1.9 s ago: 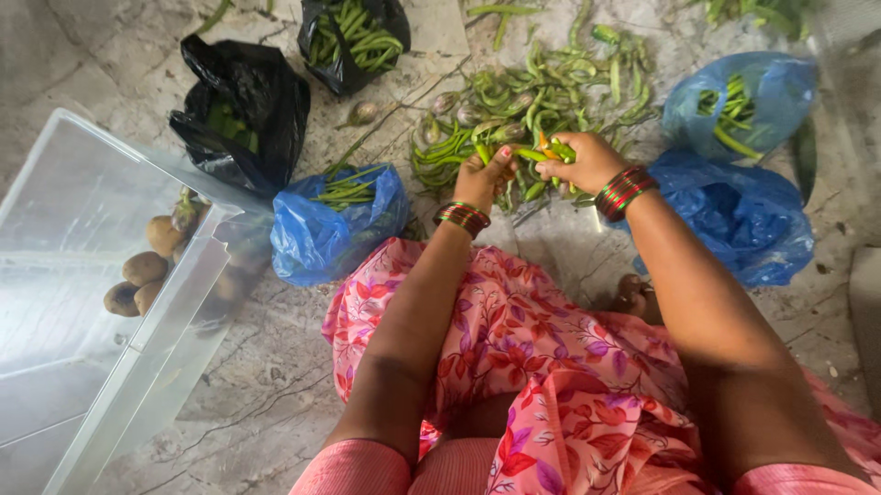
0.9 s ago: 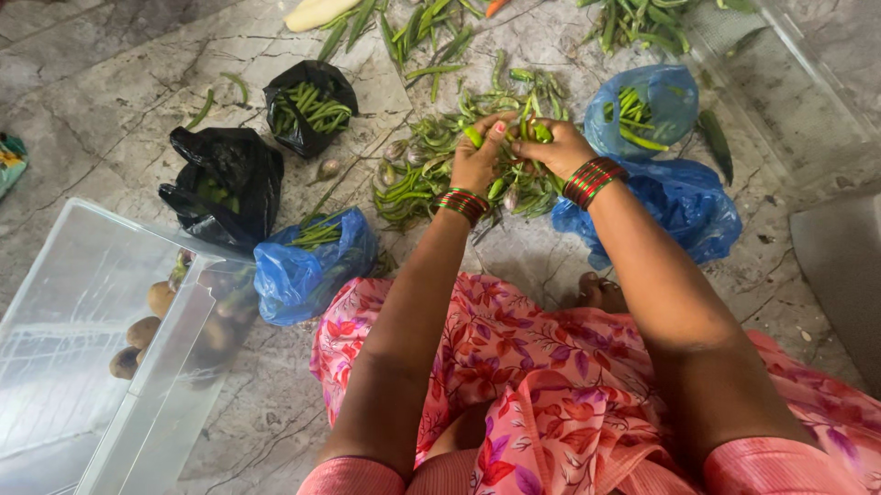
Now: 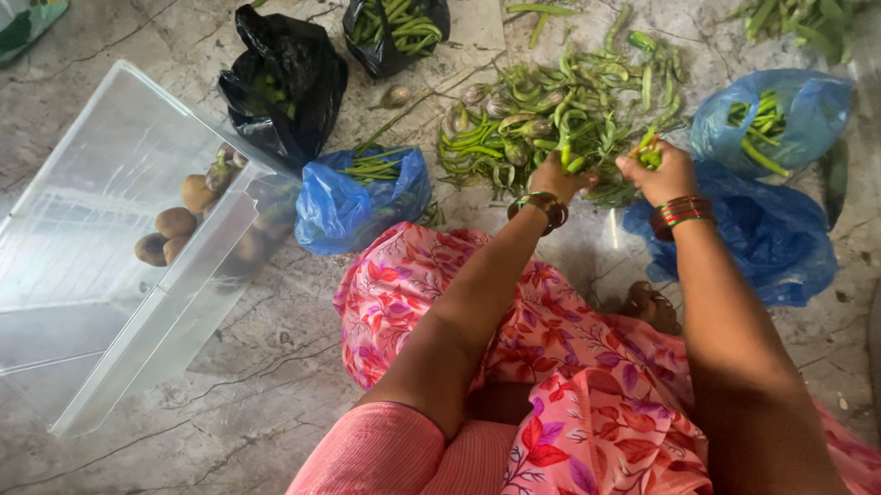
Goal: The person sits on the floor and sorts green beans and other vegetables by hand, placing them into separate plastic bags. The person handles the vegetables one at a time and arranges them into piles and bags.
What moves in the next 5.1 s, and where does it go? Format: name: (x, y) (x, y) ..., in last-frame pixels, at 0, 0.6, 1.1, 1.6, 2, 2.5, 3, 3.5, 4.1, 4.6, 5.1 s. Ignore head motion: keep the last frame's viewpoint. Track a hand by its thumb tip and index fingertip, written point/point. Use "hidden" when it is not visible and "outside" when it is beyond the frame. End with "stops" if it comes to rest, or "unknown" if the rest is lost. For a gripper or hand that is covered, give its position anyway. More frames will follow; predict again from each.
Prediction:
bunch of green and orange chilies: (647, 151) (639, 148) (636, 157) (530, 189) (636, 124) (537, 142) (597, 96) (588, 104) (575, 109) (578, 111) (594, 128)
small handful of green chilies: (569, 157) (509, 140) (458, 126) (474, 142) (477, 112) (465, 107) (485, 107) (503, 111) (524, 131) (528, 138) (537, 135)
left hand: (591, 180)/(565, 160) (525, 144)/(534, 130) (462, 155)/(462, 132) (474, 157)/(460, 140) (490, 122)/(480, 117) (477, 121)/(475, 115) (489, 111)/(488, 101) (518, 118)/(517, 117) (531, 131)/(535, 145) (540, 141)/(539, 147) (546, 143)/(550, 142)
right hand: (620, 160)/(631, 156) (641, 125)/(640, 130) (645, 120)/(638, 120) (536, 195)/(516, 171) (620, 132)/(628, 116) (526, 152)/(510, 144) (585, 76)/(591, 73) (571, 97)/(575, 92) (550, 107)/(559, 101) (558, 107)/(568, 102) (605, 94)/(599, 111)

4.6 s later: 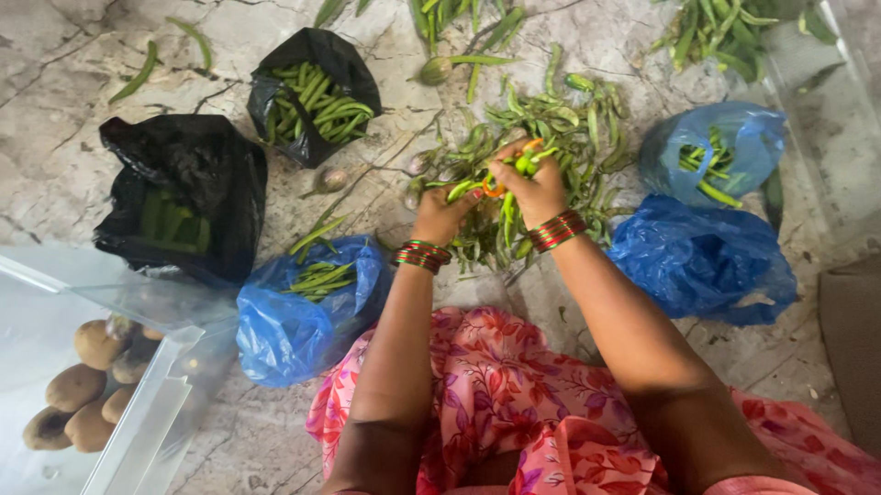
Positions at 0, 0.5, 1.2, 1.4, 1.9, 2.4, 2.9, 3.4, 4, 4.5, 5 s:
bunch of green and orange chilies: (518, 170) (533, 171) (540, 172) (537, 174) (480, 201) (523, 178) (472, 180) (507, 173) (516, 170) (513, 174) (524, 174)
small handful of green chilies: (464, 190) (473, 187) (465, 184) (463, 184) (444, 177) (449, 197) (449, 188) (452, 191) hidden hidden hidden
left hand: (478, 194)/(477, 197) (485, 197)/(489, 193) (477, 187)/(484, 189) (480, 189)/(484, 191) (454, 174)/(461, 181) (418, 163)/(458, 159) (433, 164)/(466, 152) (436, 165)/(468, 151) (477, 185)/(487, 186) (477, 183)/(480, 187) (491, 203)/(490, 195)
right hand: (495, 167)/(505, 160) (541, 135)/(535, 149) (524, 148)/(527, 148) (529, 149)/(522, 136) (459, 197)/(466, 188) (504, 162)/(505, 159) (457, 208)/(468, 195) (480, 174)/(479, 167) (498, 160)/(500, 155) (497, 162)/(502, 158) (514, 157)/(517, 156)

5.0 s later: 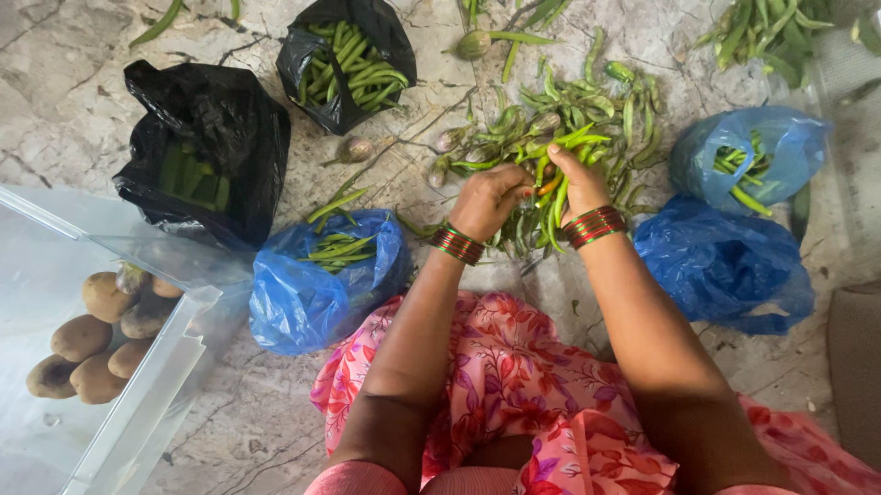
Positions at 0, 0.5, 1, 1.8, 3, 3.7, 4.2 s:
bunch of green and orange chilies: (562, 165) (560, 167) (572, 192) (675, 226) outside (813, 190) hidden
light blue plastic bag of chilies: (747, 159) (747, 159) (747, 159) (747, 159) (747, 159) (735, 209) (703, 199)
left hand: (527, 192)/(527, 184) (523, 180)/(515, 171) (535, 214)/(532, 210) (547, 164)/(677, 159) (709, 223)/(720, 180) (682, 172)/(686, 151) (711, 228)/(704, 177)
right hand: (555, 147)/(557, 146) (543, 165)/(546, 164) (570, 178)/(564, 181) (659, 231)/(646, 206) outside (800, 166)/(797, 165) (645, 208)/(649, 179)

